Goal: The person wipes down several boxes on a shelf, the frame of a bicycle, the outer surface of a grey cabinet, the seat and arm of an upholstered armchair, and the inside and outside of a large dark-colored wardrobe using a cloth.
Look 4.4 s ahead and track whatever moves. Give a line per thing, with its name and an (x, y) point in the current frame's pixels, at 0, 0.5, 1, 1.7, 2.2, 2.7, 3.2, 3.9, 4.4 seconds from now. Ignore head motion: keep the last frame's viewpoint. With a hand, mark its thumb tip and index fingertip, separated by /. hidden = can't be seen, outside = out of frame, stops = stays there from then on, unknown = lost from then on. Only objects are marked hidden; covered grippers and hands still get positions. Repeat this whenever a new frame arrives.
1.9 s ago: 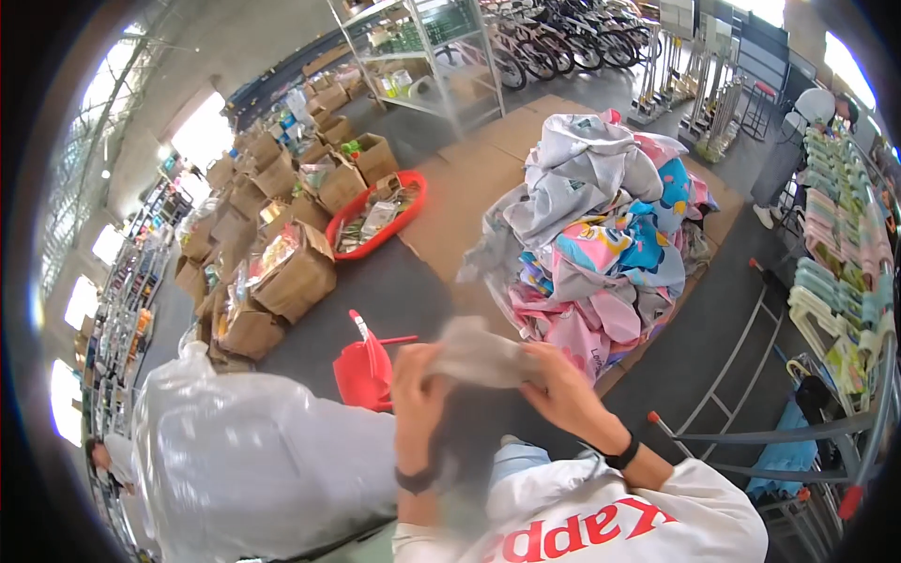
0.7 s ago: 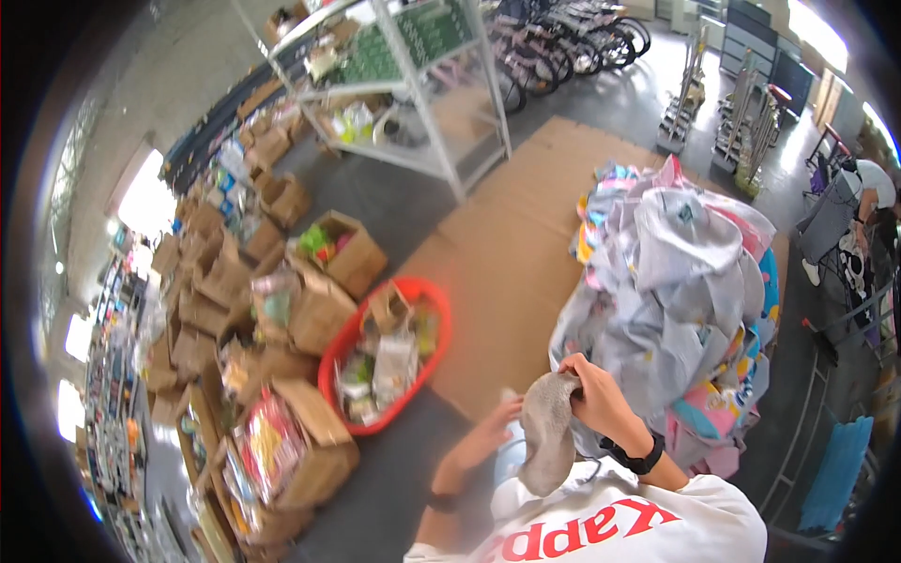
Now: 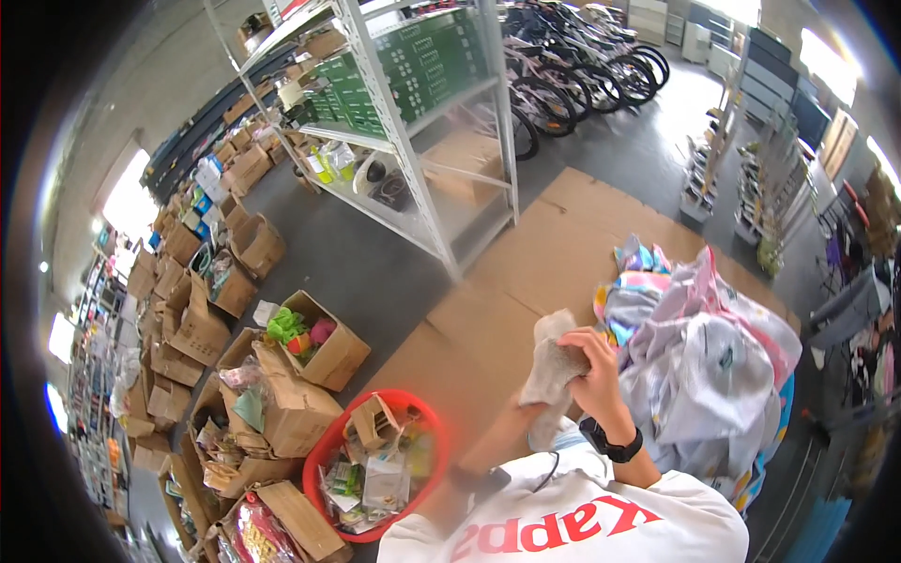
light grey cleaning cloth: (553, 372) (443, 195) (414, 108) (468, 91) (490, 83) (440, 106) (464, 91) (491, 76) (489, 85)
left hand: (551, 417)/(554, 394) (419, 191)/(418, 188) (425, 115)/(413, 104) (470, 95)/(461, 90) (489, 96)/(484, 88) (441, 117)/(434, 106) (430, 131)/(415, 124) (500, 87)/(493, 78) (502, 94)/(496, 81)
right hand: (582, 369)/(567, 343) (478, 209)/(469, 188) (426, 122)/(422, 109) (484, 100)/(477, 94) (496, 90)/(486, 77) (442, 111)/(441, 106) (415, 115)/(413, 109) (497, 76)/(494, 75) (499, 81)/(495, 79)

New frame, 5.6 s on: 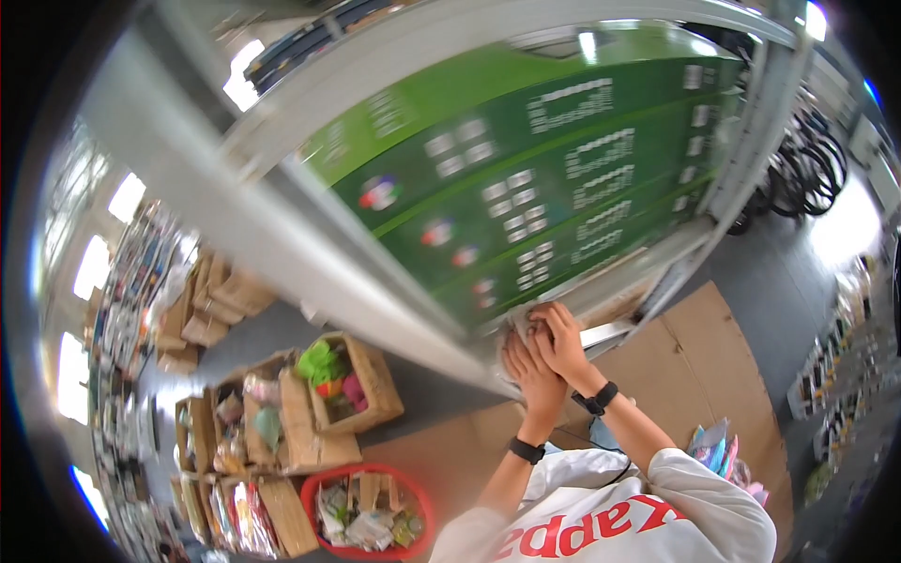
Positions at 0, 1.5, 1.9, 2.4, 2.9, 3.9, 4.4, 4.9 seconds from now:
light grey cleaning cloth: (517, 332) (787, 223) (816, 213) (776, 175) (707, 145) (619, 120) (600, 111) (609, 113)
left hand: (556, 348)/(530, 327) (782, 227)/(780, 203) (810, 213)/(815, 198) (771, 185)/(766, 172) (701, 150)/(693, 141) (623, 119)/(614, 123) (607, 118)/(596, 117) (616, 122)/(611, 123)
right hand: (539, 329)/(535, 318) (797, 240)/(791, 237) (815, 225)/(813, 220) (786, 174)/(783, 166) (724, 148)/(721, 143) (625, 126)/(620, 110) (604, 110)/(604, 94) (616, 110)/(616, 102)

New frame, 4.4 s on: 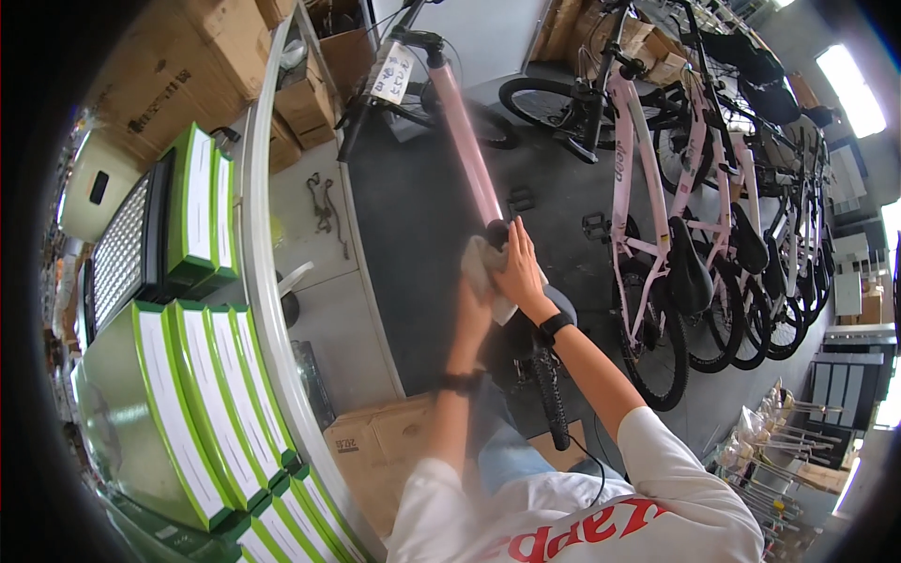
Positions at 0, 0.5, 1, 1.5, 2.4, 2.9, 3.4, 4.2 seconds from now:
light grey cleaning cloth: (483, 267) (499, 281) (557, 418) (627, 546) (733, 523) (785, 464) (807, 399) (827, 411)
left hand: (490, 287)/(471, 269) (502, 312)/(492, 300) (559, 440)/(555, 430) (634, 542)/(634, 536) (743, 507)/(741, 506) (800, 447)/(799, 447) (810, 372)/(808, 372) (837, 394)/(836, 394)
right hand: (493, 267)/(515, 223) (516, 285)/(533, 254) (573, 422)/(571, 419) (619, 553)/(617, 550) (729, 533)/(725, 530) (780, 474)/(779, 473) (811, 413)/(810, 410) (820, 428)/(822, 429)

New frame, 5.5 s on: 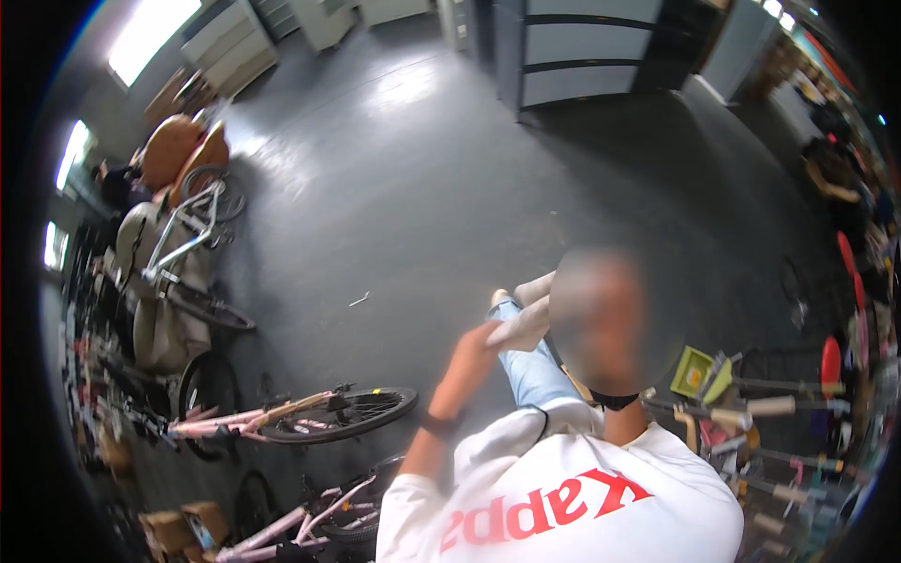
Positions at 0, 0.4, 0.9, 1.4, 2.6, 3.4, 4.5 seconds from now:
light grey cleaning cloth: (527, 318) (449, 100) (437, 28) outside outside outside outside
left hand: (499, 339)/(505, 325) (417, 151)/(420, 137) (397, 42)/(401, 39) outside outside outside outside
right hand: (591, 286)/(594, 272) (507, 52)/(514, 45) (484, 9)/(490, 2) outside outside outside outside

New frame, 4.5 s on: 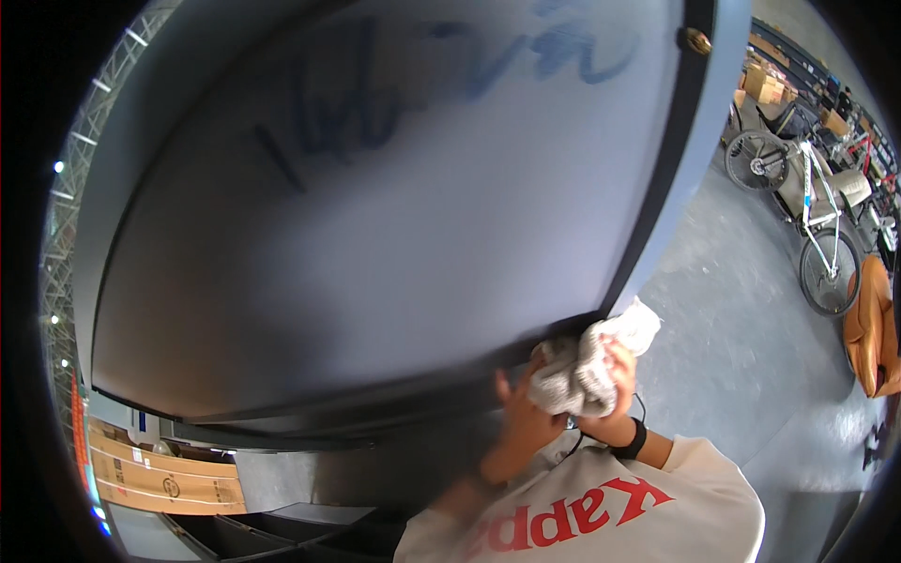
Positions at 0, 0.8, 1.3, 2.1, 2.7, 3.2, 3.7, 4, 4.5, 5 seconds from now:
light grey cleaning cloth: (588, 366) (410, 414) (656, 335) (468, 356) (451, 391) (602, 343) (751, 277) (789, 256) (822, 234) (860, 271)
left hand: (565, 406)/(561, 369) (399, 417)/(365, 408) (586, 397)/(579, 363) (374, 421)/(376, 391) (473, 438)/(461, 419) unknown
right hand: (556, 398)/(596, 365) (399, 429)/(392, 404) (608, 362)/(647, 316) (421, 364)/(390, 340) (407, 404)/(387, 391) (555, 330)/(565, 319) (730, 261)/(723, 246) (763, 252)/(760, 238) (826, 251)/(830, 238) (868, 281)/(869, 278)

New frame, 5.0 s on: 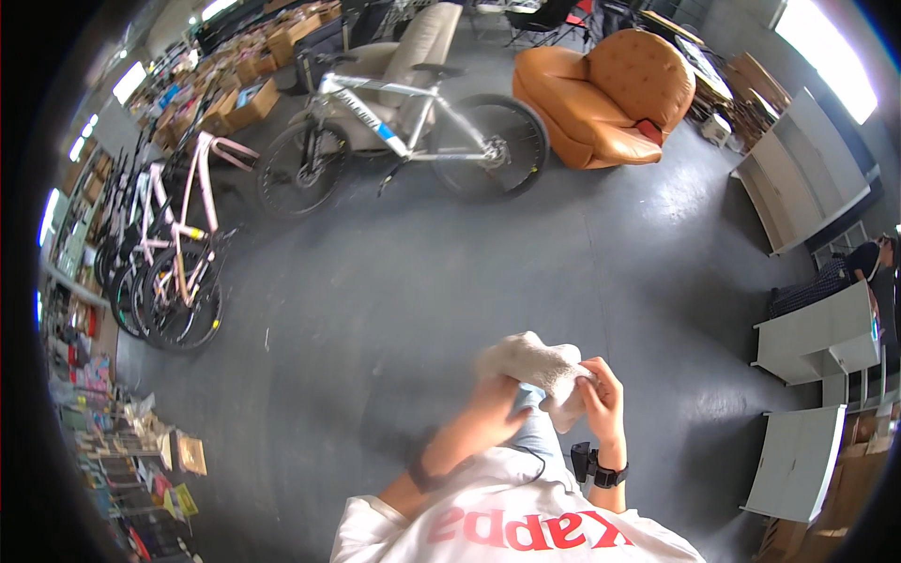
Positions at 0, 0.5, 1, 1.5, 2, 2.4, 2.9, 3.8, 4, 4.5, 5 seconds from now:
light grey cleaning cloth: (538, 370) (650, 217) (665, 119) (640, 84) (577, 45) (525, 35) (456, 8) (499, 96) (494, 93) (525, 85) (535, 67)
left hand: (527, 408)/(523, 375) (622, 231)/(627, 208) (636, 122)/(635, 122) (621, 75)/(620, 77) (557, 43)/(557, 46) (502, 33)/(501, 34) (447, 12)/(442, 14) (493, 94)/(489, 97) (502, 91)/(497, 94) (527, 84)/(522, 86) (534, 63)/(529, 64)
right hand: (578, 382)/(575, 371) (672, 201)/(668, 206) (690, 114)/(688, 113) (661, 89)/(661, 89) (597, 43)/(595, 41) (544, 32)/(541, 33) (467, 5)/(463, 1) (527, 59)/(524, 53) (522, 59)/(520, 53) (521, 59)/(520, 54) (512, 61)/(509, 58)

